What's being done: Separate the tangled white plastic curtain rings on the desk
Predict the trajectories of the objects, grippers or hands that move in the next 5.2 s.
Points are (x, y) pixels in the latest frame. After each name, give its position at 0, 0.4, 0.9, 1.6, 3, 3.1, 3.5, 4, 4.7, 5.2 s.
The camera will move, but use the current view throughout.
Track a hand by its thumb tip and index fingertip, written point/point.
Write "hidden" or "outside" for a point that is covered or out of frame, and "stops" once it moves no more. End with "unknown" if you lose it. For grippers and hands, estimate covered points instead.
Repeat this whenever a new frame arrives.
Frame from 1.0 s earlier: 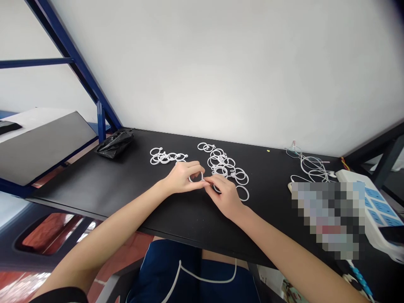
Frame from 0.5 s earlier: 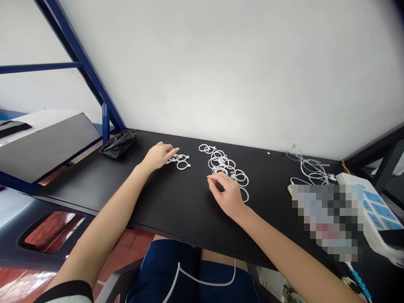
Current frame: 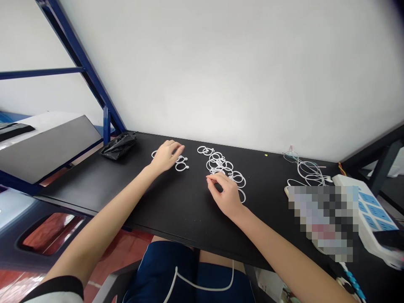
white plastic curtain ring: (201, 150) (203, 150) (199, 153) (203, 173) (203, 175) (203, 176) (202, 177) (202, 177) hidden hidden
left hand: (182, 147)/(182, 149) (206, 158)/(209, 150) (204, 158)/(204, 154) (212, 183)/(212, 170) (215, 179)/(212, 180) (215, 179)/(210, 181) (216, 180)/(210, 182) (214, 179)/(208, 183) (185, 155)/(177, 156) (186, 158)/(177, 157)
right hand: (211, 179)/(206, 181) (214, 178)/(209, 179) (212, 179)/(208, 181) (213, 177)/(211, 180) (213, 180)/(212, 189) (213, 181)/(212, 190) (212, 181)/(214, 190) (212, 181)/(212, 190) (214, 180)/(211, 180) (214, 181)/(210, 180)

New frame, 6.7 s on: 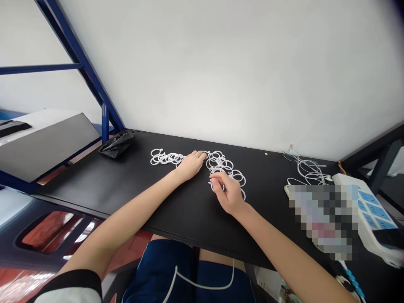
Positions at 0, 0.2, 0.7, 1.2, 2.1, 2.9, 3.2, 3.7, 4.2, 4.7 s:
white plastic curtain ring: (205, 155) (199, 153) (218, 168) (220, 167) (211, 171) (209, 171) (203, 171) (205, 172) (204, 172) (208, 172)
left hand: (202, 160)/(205, 159) (199, 159)/(202, 162) (215, 174)/(218, 178) (218, 177)/(221, 183) (223, 184)/(223, 169) (220, 175)/(221, 167) (218, 177)/(213, 169) (219, 175)/(214, 173) (217, 174)/(213, 174) (221, 180)/(218, 171)
right hand: (213, 180)/(210, 180) (214, 179)/(211, 180) (230, 165)/(226, 157) (228, 166)/(222, 160) (222, 173)/(216, 174) (221, 174)/(216, 166) (218, 175)/(218, 176) (219, 177)/(218, 186) (219, 177)/(219, 187) (219, 177)/(218, 182)

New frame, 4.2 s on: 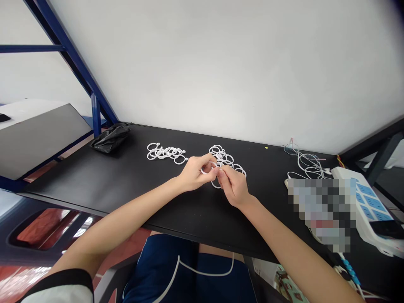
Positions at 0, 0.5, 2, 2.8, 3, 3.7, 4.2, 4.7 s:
white plastic curtain ring: hidden hidden (211, 158) (211, 158) (211, 158) (215, 156) (215, 159) (211, 167)
left hand: (219, 169)/(213, 169) (222, 175)/(219, 166) (178, 158)/(174, 150) (210, 166)/(214, 161) (209, 163)/(213, 161) (210, 163)/(220, 162) (211, 164)/(221, 162) (219, 170)/(219, 167)
right hand: (220, 172)/(220, 182) (220, 172)/(219, 177) (221, 169)/(217, 168) (221, 169)/(216, 170) (222, 169)/(217, 169) (221, 165)/(221, 155) (222, 164)/(223, 170) (218, 169)/(219, 176)

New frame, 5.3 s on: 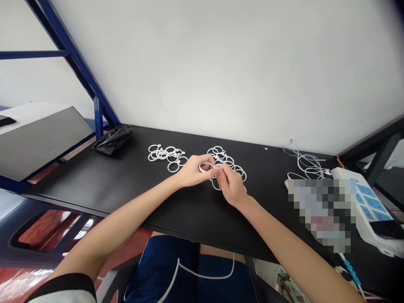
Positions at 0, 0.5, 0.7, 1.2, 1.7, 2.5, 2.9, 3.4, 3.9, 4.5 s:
white plastic curtain ring: (206, 167) (208, 166) (208, 166) (208, 167) (208, 168) (191, 158) (187, 159) stops
white plastic curtain ring: hidden hidden hidden hidden hidden (230, 161) (229, 162) (229, 163) (223, 162) (218, 164)
left hand: (218, 170)/(211, 170) (220, 167)/(215, 173) (219, 165)/(214, 173) (218, 166)/(214, 173) (218, 167)/(213, 174) (201, 165)/(192, 157) (194, 163)/(185, 158) (202, 162)/(197, 158) (217, 179)/(219, 174) (212, 169)/(222, 160)
right hand: (219, 171)/(219, 180) (218, 171)/(218, 179) (218, 171)/(218, 179) (218, 171)/(219, 179) (218, 171)/(220, 180) (235, 171)/(229, 157) (233, 169)/(226, 160) (233, 166)/(229, 159) (228, 157)/(232, 160) (221, 163)/(224, 164)

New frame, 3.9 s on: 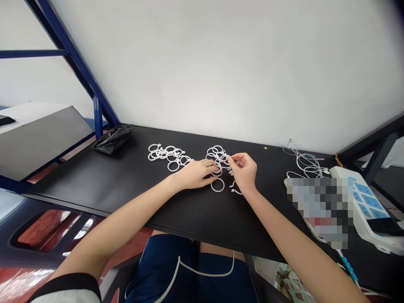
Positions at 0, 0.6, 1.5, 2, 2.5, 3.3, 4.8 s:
white plastic curtain ring: (223, 162) (219, 163) (213, 165) (207, 165) (205, 164) (203, 166) (190, 153)
left hand: (217, 178)/(219, 173) (212, 168)/(222, 159) (219, 174)/(217, 161) (215, 174)/(207, 161) (215, 174)/(209, 163) (216, 172)/(207, 164) (199, 150)/(188, 152)
right hand: (228, 157)/(232, 159) (221, 162)/(225, 163) (220, 165)/(217, 165) (216, 168)/(213, 165) (215, 170)/(212, 168) (216, 172)/(210, 168) (211, 175)/(212, 174)

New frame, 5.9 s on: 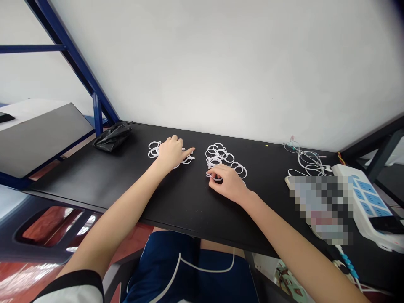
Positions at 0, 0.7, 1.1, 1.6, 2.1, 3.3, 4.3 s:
white plastic curtain ring: (215, 177) (211, 163) (209, 161) (210, 158) (206, 160) (206, 189) (205, 186)
left hand: (193, 148)/(181, 147) (216, 171)/(218, 158) (216, 170)/(216, 159) (210, 165)/(216, 156) (218, 169)/(213, 161) (215, 176)/(215, 191) (215, 172)/(213, 191)
right hand: (213, 177)/(208, 178) (216, 165)/(218, 166) (217, 164)/(216, 162) (216, 166)/(215, 167) (215, 166)/(214, 166) (219, 198)/(212, 200) (217, 197)/(210, 201)

